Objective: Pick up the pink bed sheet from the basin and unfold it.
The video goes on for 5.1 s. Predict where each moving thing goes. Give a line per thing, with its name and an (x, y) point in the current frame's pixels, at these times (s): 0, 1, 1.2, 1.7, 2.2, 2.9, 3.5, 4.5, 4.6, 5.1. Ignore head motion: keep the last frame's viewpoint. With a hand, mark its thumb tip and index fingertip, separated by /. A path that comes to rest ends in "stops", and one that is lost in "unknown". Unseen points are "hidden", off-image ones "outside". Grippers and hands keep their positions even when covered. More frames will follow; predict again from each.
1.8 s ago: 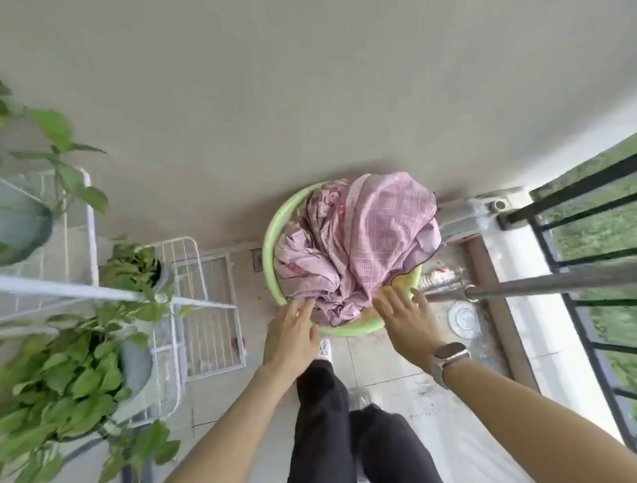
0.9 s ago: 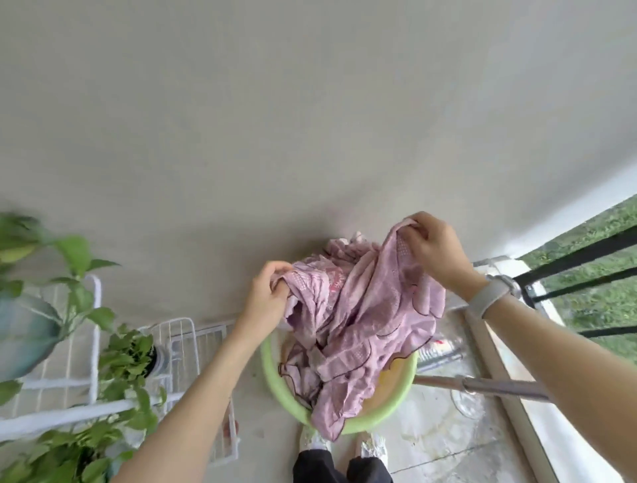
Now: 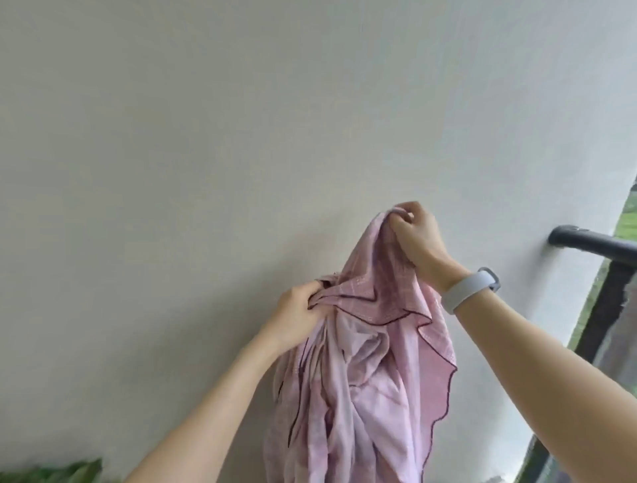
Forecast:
pink patterned bed sheet: (363, 373) (351, 378) (351, 379) (337, 250) (392, 288) (384, 297) (385, 272) outside outside hidden
left hand: (329, 306)/(335, 298) (317, 297)/(320, 313) (311, 270)/(308, 299) (334, 60)/(314, 100) (291, 176)/(291, 207) (342, 151)/(331, 181) (330, 83)/(321, 124) unknown
right hand: (394, 218)/(384, 215) (353, 267)/(351, 250) (367, 279)/(378, 280) (378, 135)/(376, 127) (441, 99)/(434, 113) (448, 156)/(454, 162) (417, 162)/(418, 152) unknown

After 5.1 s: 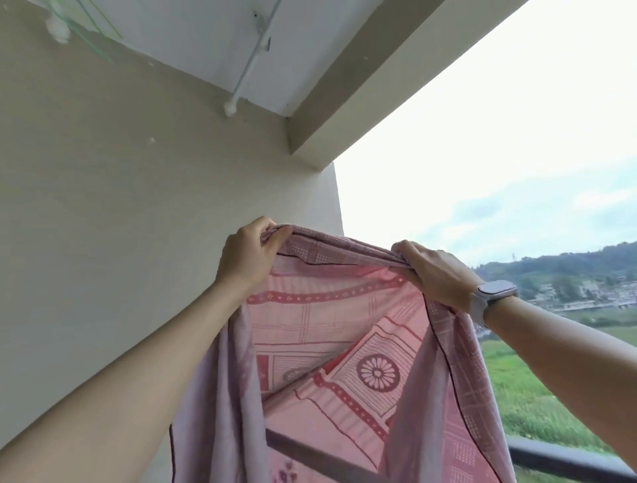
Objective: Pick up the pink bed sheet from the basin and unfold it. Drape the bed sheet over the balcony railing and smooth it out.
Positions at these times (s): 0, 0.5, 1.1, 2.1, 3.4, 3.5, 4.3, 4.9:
pink patterned bed sheet: (338, 368) outside hidden hidden hidden hidden hidden hidden
left hand: (290, 221)/(278, 235) outside unknown
right hand: (388, 263)/(392, 250) outside unknown

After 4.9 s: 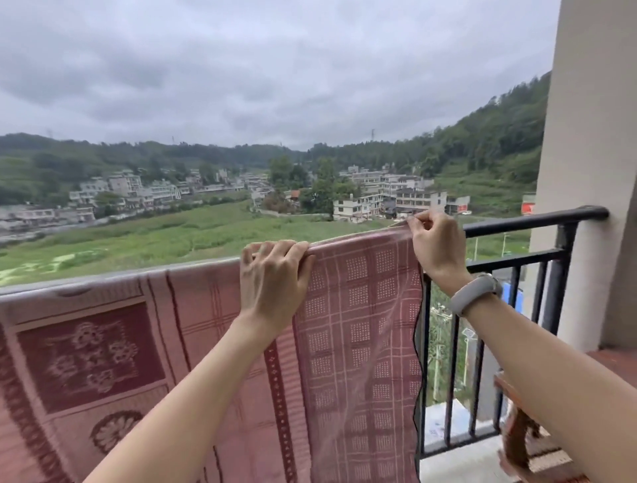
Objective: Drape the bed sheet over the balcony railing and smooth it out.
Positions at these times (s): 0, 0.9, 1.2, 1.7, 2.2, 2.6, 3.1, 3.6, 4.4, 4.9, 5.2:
pink patterned bed sheet: (179, 359) (194, 397) (186, 422) (185, 443) (187, 434) (206, 422) (231, 407) (244, 402) (63, 472) outside outside
left hand: (310, 257)/(304, 247) (319, 268)/(320, 265) (344, 397)/(349, 390) (315, 462)/(306, 410) (242, 444)/outside (324, 416)/(254, 403) (367, 373)/(343, 381) (385, 439)/(381, 407) (177, 386)/(181, 347) outside unknown
right hand: (413, 214)/(416, 216) (395, 261)/(392, 265) (414, 388)/(406, 385) (395, 399)/(411, 376) (404, 415)/(402, 427) (412, 415)/(412, 431) (415, 436)/(410, 445) (441, 433)/(451, 459) (267, 399)/(254, 368) outside unknown

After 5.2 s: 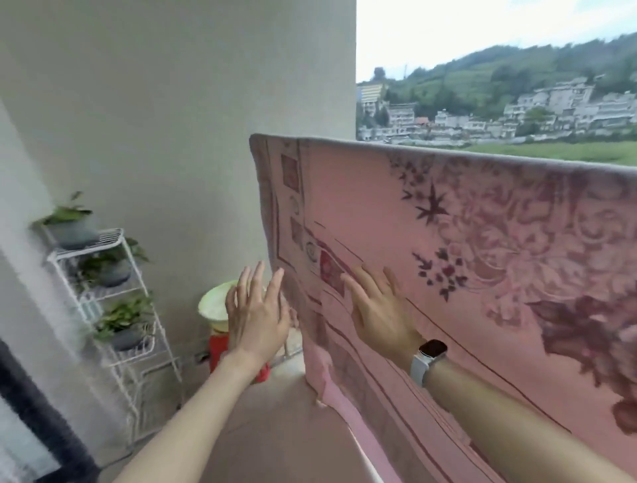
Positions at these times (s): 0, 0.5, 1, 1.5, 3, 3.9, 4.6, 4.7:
pink patterned bed sheet: (468, 299) (468, 299) (468, 299) (276, 176) (266, 189) (278, 200) (281, 208) (281, 207)
left hand: (283, 305)/(280, 276) (223, 230)/(219, 211) (230, 196)/(232, 187) (261, 149)/(257, 134) (254, 166)/(255, 169) (253, 220)/(246, 221) (253, 218)/(251, 218) (253, 214)/(255, 215)
right hand: (362, 308)/(347, 277) (271, 220)/(262, 204) (258, 198)/(254, 185) (258, 152)/(257, 145) (263, 186)/(264, 180) (263, 204)/(267, 198) (263, 226)/(270, 219) (264, 223)/(271, 218)

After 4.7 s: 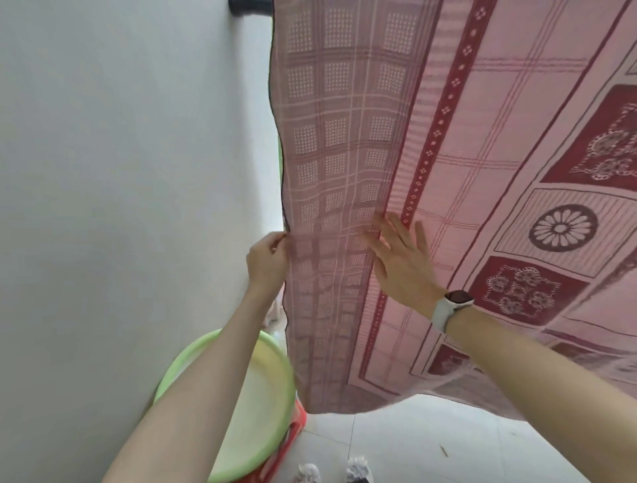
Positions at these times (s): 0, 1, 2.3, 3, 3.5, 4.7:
pink patterned bed sheet: (473, 209) (512, 179) (569, 171) outside outside outside
left hand: (286, 241)/(295, 240) outside outside outside outside outside
right hand: (378, 257)/(366, 232) outside outside outside outside outside

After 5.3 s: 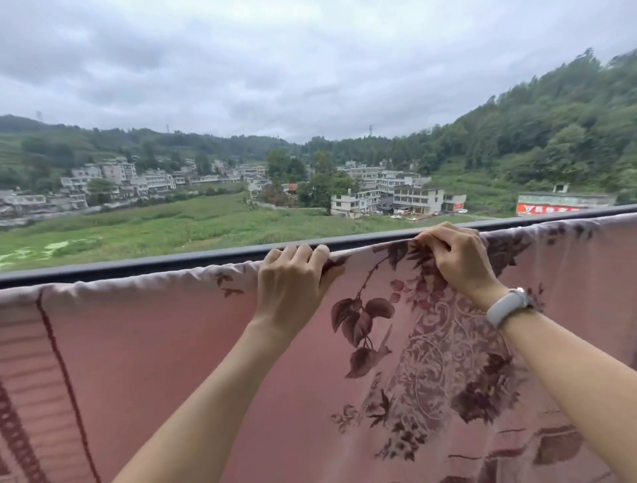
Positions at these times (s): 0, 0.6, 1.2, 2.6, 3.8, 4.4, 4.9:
pink patterned bed sheet: (383, 359) (401, 355) (465, 330) (623, 288) outside outside outside
left hand: (339, 265)/(319, 261) (358, 263)/(338, 257) (466, 250)/(440, 238) outside outside outside outside
right hand: (425, 237)/(418, 237) (474, 261)/(465, 232) (534, 234)/(517, 224) outside outside outside outside

